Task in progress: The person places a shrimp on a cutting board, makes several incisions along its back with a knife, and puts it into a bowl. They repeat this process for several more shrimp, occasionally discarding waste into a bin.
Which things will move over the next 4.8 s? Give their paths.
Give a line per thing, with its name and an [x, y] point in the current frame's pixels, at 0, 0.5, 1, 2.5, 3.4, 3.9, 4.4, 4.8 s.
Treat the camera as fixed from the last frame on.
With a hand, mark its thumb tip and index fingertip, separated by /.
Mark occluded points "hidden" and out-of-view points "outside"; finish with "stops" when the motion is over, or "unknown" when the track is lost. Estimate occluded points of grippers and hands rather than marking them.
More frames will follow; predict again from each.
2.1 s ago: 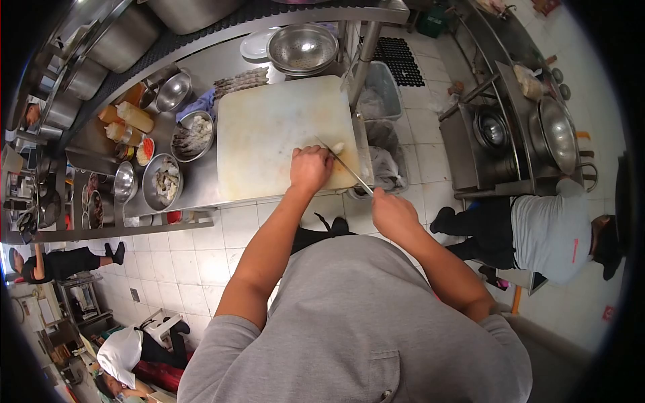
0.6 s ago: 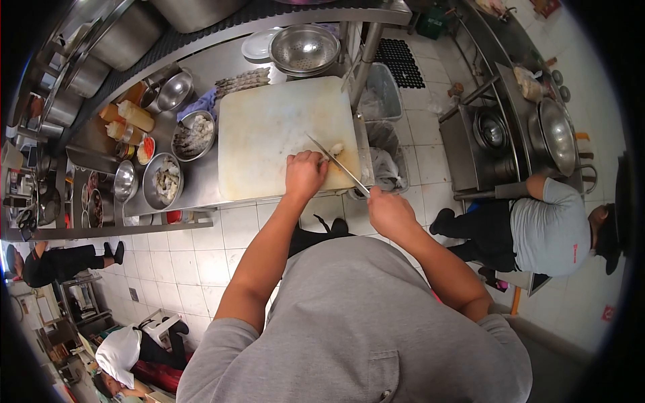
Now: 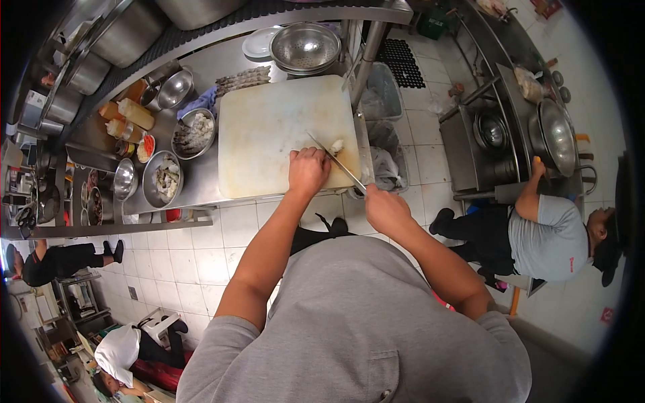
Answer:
large knife with yellow handle: [349, 172] [353, 178] [362, 167] [345, 174] [347, 178] [356, 157] [356, 161] [339, 170]
left hand: [326, 160]/[323, 159] [325, 160]/[322, 158] [326, 162]/[323, 158] [322, 162]/[316, 158] [320, 160]/[317, 159] [321, 161]/[317, 156] [321, 162]/[315, 155] [314, 167]/[310, 162]
right hand: [374, 201]/[376, 198] [375, 203]/[381, 203] [383, 195]/[387, 195] [369, 198]/[373, 198] [368, 203]/[375, 202] [376, 185]/[383, 185] [376, 187]/[381, 186] [362, 196]/[367, 195]

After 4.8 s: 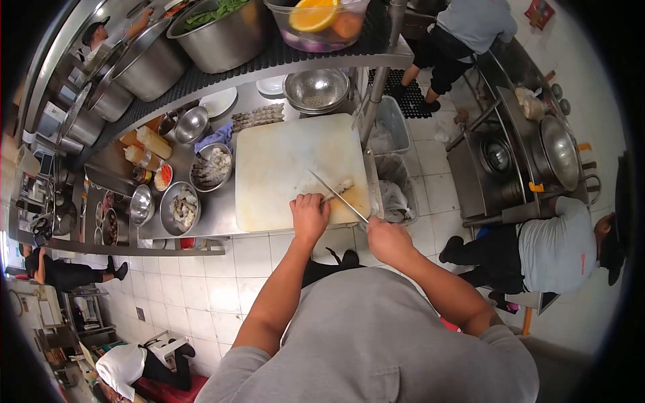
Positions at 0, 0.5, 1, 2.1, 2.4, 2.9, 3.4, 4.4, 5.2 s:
large knife with yellow handle: [350, 207] [349, 213] [350, 213] [362, 202] [361, 205] [355, 215] [359, 215] [356, 192] [351, 192]
left hand: [326, 204]/[322, 198] [327, 202]/[324, 199] [327, 201]/[324, 199] [333, 198]/[328, 195] [339, 194]/[333, 187] [336, 194]/[333, 187] [335, 194]/[332, 190] [329, 196]/[326, 191] [334, 197]/[333, 191]
right hand: [371, 230]/[376, 229] [375, 239]/[377, 235] [374, 237]/[377, 235] [380, 227]/[387, 226] [377, 233]/[384, 231] [362, 241]/[373, 239] [367, 236]/[378, 235] [363, 205]/[371, 206] [359, 208]/[366, 209]

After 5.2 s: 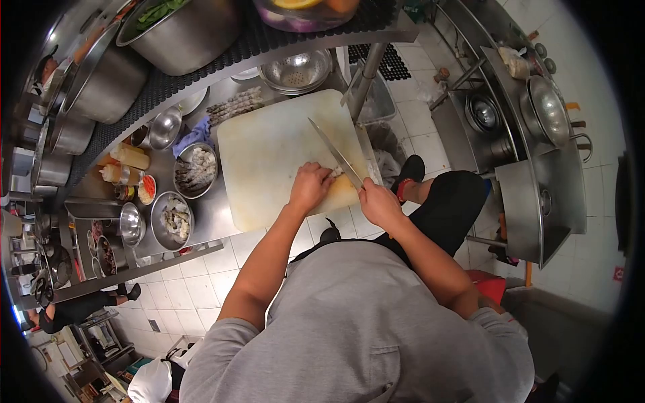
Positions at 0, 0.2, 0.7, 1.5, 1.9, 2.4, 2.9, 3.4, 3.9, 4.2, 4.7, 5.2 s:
large knife with yellow handle: [350, 173] [350, 172] [348, 175] [354, 172] [357, 162] [341, 163] [333, 170] [332, 168] [334, 170] stops
raw peeled shrimp: [335, 173] [331, 174] [329, 176] [331, 174] [263, 178] [167, 177] hidden hidden hidden hidden hidden hidden
left hand: [332, 180]/[330, 174] [328, 183]/[323, 169] [323, 182]/[318, 180] [320, 186]/[317, 179] [260, 180]/[256, 177] [168, 178]/[163, 174] [254, 210]/[239, 199] [275, 216]/[248, 198] stops
right hand: [361, 190]/[368, 190] [361, 189]/[367, 190] [358, 192]/[365, 192] [367, 188]/[373, 187] [364, 179]/[370, 177] [353, 184]/[360, 183] [343, 186]/[351, 184] [340, 187]/[349, 184] [344, 187]/[352, 187] [345, 187]/[352, 186] [342, 190]/[349, 189] [341, 192]/[349, 189]

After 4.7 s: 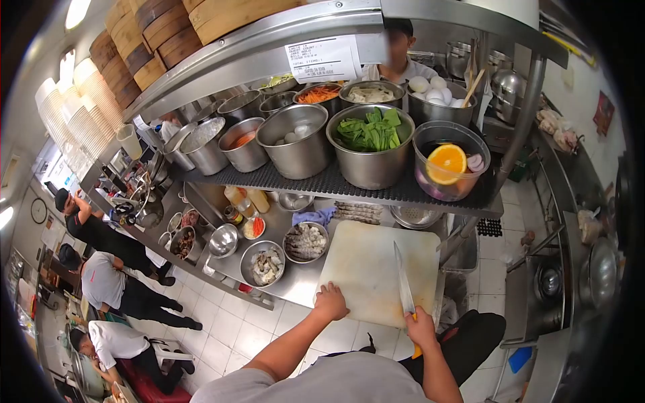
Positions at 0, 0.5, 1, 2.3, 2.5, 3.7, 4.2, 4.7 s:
large knife with yellow handle: [406, 297] [406, 298] [416, 297] [418, 293] [418, 292] [415, 291] [420, 298] [434, 309]
raw peeled shrimp: hidden hidden hidden hidden hidden [380, 296] [378, 297] [419, 298]
right hand: [407, 314]/[412, 315] [406, 314]/[413, 316] [414, 313]/[419, 311] [417, 312]/[422, 314] [414, 311]/[418, 313] [414, 301]/[414, 304] [419, 308]/[418, 305] [438, 319]/[439, 323]

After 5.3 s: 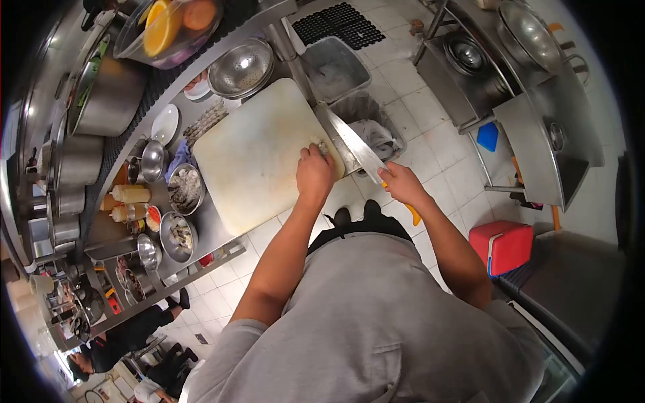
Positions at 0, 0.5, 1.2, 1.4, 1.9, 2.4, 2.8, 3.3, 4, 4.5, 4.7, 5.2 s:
large knife with yellow handle: [369, 161] [359, 152] [358, 148] [363, 152] [360, 188] [355, 209] [356, 221] [356, 224] [366, 222] [367, 221] [367, 218] [374, 196]
raw peeled shrimp: [321, 148] [328, 158] [328, 160] [328, 159] [327, 156] [327, 159] [326, 157] [326, 157] [326, 156] [310, 155] [280, 157] [275, 159]
left hand: [330, 155]/[315, 147] [329, 176]/[322, 147] [328, 177]/[323, 150] [328, 178]/[323, 150] [325, 175]/[323, 150] [323, 174]/[324, 150] [322, 173]/[324, 149] [322, 172]/[324, 149] [322, 174]/[319, 157] [298, 149]/[297, 145] [258, 146]/[261, 142] [263, 173]/[263, 170]
right hand: [379, 170]/[385, 178] [372, 157]/[379, 160] [374, 151]/[379, 152] [380, 155]/[385, 156] [370, 200]/[377, 207] [364, 224]/[370, 233] [364, 235]/[370, 243] [365, 239]/[372, 246] [376, 233]/[383, 241] [375, 231]/[384, 240] [376, 230]/[385, 234] [382, 213]/[391, 222]

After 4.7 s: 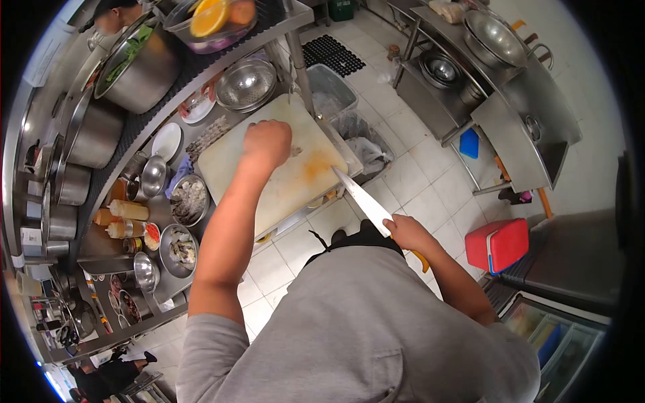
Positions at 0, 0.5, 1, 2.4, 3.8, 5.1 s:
large knife with yellow handle: [374, 212] [378, 188] [395, 129] [381, 139] [351, 153] [352, 158]
raw peeled shrimp: [293, 151] [283, 163] [283, 172] [321, 159] stops
left hand: [274, 141]/[275, 138] [272, 176]/[272, 173] [283, 183]/[276, 180] [329, 166]/[311, 160] [326, 166]/[318, 162] [325, 167]/[318, 163]
right hand: [385, 220]/[393, 226] [388, 201]/[397, 212] [406, 138]/[414, 146] [394, 151]/[401, 149] [383, 157]/[383, 154] [386, 161]/[384, 159]

